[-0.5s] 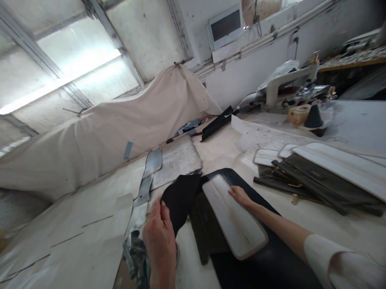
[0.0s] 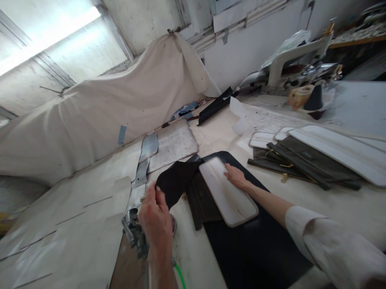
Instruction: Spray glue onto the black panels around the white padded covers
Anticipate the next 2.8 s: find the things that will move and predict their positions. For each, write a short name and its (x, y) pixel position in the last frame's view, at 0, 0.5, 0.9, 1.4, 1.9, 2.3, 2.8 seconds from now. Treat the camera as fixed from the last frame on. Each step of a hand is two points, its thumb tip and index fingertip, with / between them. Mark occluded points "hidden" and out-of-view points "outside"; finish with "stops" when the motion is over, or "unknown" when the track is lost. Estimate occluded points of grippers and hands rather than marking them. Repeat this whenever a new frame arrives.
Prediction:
black panel with cutout: (184, 183) (184, 185) (185, 195) (221, 228) (225, 228) (226, 234) (232, 221)
left hand: (158, 191)/(156, 182) (161, 196)/(160, 187) (155, 204)/(156, 192) (225, 271)/(237, 265) (237, 287)/(244, 283) outside/(254, 288) (189, 210)/(176, 203)
right hand: (225, 174)/(226, 170) (226, 175)/(226, 174) (210, 199)/(209, 189) (218, 187)/(216, 186) (209, 200)/(209, 188) (214, 198)/(211, 194) (230, 186)/(228, 178)

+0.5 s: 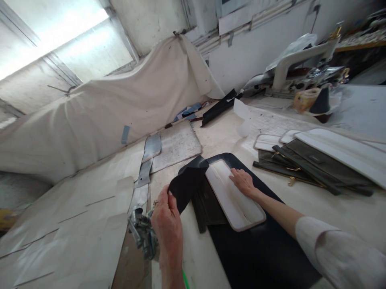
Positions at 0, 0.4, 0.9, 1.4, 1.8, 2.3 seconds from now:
black panel with cutout: (193, 185) (194, 195) (229, 230) (232, 229) (234, 236) (238, 223)
left hand: (170, 195)/(169, 186) (164, 203)/(164, 191) (233, 273)/(245, 268) outside/(252, 286) outside (194, 210)/(181, 203)
right hand: (231, 176)/(232, 174) (215, 199)/(215, 189) (223, 188)/(222, 187) (214, 201)/(214, 189) (219, 199)/(216, 194) (235, 187)/(233, 179)

